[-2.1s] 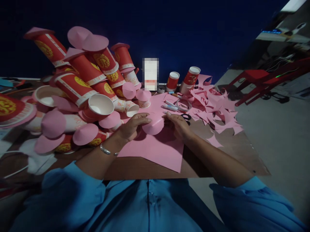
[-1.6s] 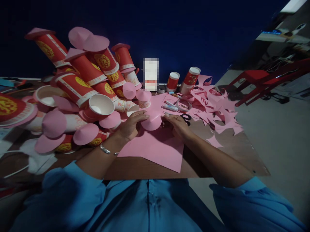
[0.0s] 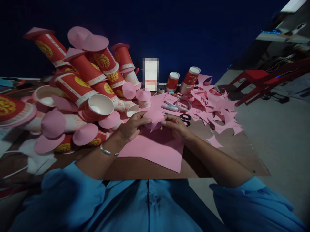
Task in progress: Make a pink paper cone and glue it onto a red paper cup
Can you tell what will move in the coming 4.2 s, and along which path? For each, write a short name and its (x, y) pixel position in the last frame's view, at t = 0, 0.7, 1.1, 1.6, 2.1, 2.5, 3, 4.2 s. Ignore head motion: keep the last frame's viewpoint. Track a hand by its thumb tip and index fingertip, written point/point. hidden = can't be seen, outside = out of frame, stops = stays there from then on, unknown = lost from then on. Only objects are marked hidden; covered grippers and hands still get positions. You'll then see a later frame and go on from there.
left hand: (155, 121)/(156, 119) (154, 118)/(153, 116) (156, 120)/(154, 116) (157, 123)/(156, 117) (158, 125)/(157, 116) (158, 124)/(157, 116) (157, 123)/(156, 117) (149, 114)/(140, 115)
right hand: (161, 122)/(162, 124) (161, 120)/(164, 126) (162, 119)/(164, 125) (163, 117)/(165, 123) (162, 119)/(165, 124) (161, 121)/(164, 124) (162, 119)/(165, 124) (179, 110)/(177, 110)

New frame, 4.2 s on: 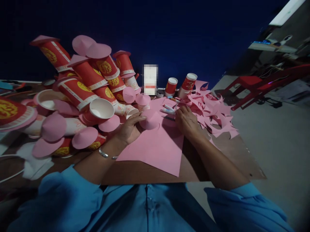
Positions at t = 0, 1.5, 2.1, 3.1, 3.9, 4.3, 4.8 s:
pink paper cone: (150, 119) (147, 114) stops
black-handled scissors: (171, 119) (176, 114) (161, 120) stops
left hand: (149, 117)/(140, 119) (143, 113)/(140, 111) (141, 112)/(139, 109) (144, 114)/(143, 110) (143, 115)/(141, 113) stops
right hand: (177, 114)/(175, 114) (176, 121)/(172, 114) (160, 127)/(154, 124) stops

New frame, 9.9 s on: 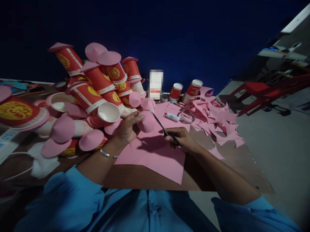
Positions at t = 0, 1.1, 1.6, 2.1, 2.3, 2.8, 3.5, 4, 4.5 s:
pink paper cone: (146, 121) (147, 123) (147, 122) (147, 122) (147, 121) (146, 121) (146, 121) (152, 128) (155, 129)
black-handled scissors: (164, 130) (164, 130) (164, 130) (164, 130) (164, 130) (164, 130) (164, 130) (180, 119) (170, 120)
left hand: (145, 116)/(140, 116) (147, 118)/(143, 118) (147, 117)/(144, 118) (147, 117)/(144, 116) (147, 117)/(144, 115) (146, 117)/(142, 114) (146, 117)/(142, 115) (152, 120)/(147, 122) (154, 121)/(150, 124)
right hand: (164, 138)/(157, 133) (163, 139)/(157, 133) (163, 139)/(157, 134) (164, 138)/(158, 134) (164, 138)/(158, 134) (163, 138)/(158, 135) (164, 137)/(159, 133) (176, 117)/(176, 118) (173, 126)/(173, 119)

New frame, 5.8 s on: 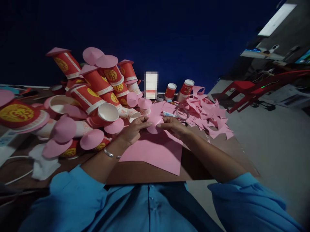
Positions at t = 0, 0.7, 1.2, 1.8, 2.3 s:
pink paper cone: (155, 124) (155, 124) (158, 120) (155, 115) (163, 117)
left hand: (154, 123)/(152, 121) (153, 123)/(150, 121) (153, 122)/(149, 123) (156, 139)/(157, 141) (156, 139)/(157, 141)
right hand: (156, 128)/(158, 127) (160, 121)/(163, 124) (164, 117)/(167, 121) (158, 111)/(162, 115) (170, 116)/(168, 110)

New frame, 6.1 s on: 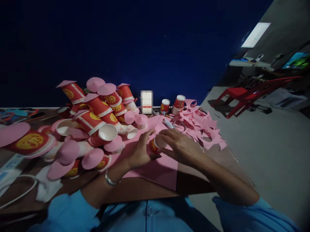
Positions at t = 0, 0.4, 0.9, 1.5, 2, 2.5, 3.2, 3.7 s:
red paper cup: (157, 144) (151, 148) (148, 144) (156, 159) (151, 146) stops
white marker with orange cap: hidden hidden (170, 123) (170, 123) (170, 123) (169, 123) (170, 116) (166, 126)
left hand: (158, 152)/(153, 132) (156, 154)/(153, 140) (152, 151)/(147, 138) (156, 170)/(160, 151) (154, 159)/(153, 137) (147, 147)/(148, 134) (145, 143)/(145, 134) (145, 139)/(144, 134)
right hand: (159, 147)/(154, 138) (168, 132)/(165, 129) (177, 127)/(177, 128) (175, 129)/(174, 128) (172, 129)/(170, 126) (171, 130)/(170, 128) (169, 118)/(170, 119) (165, 126)/(164, 125)

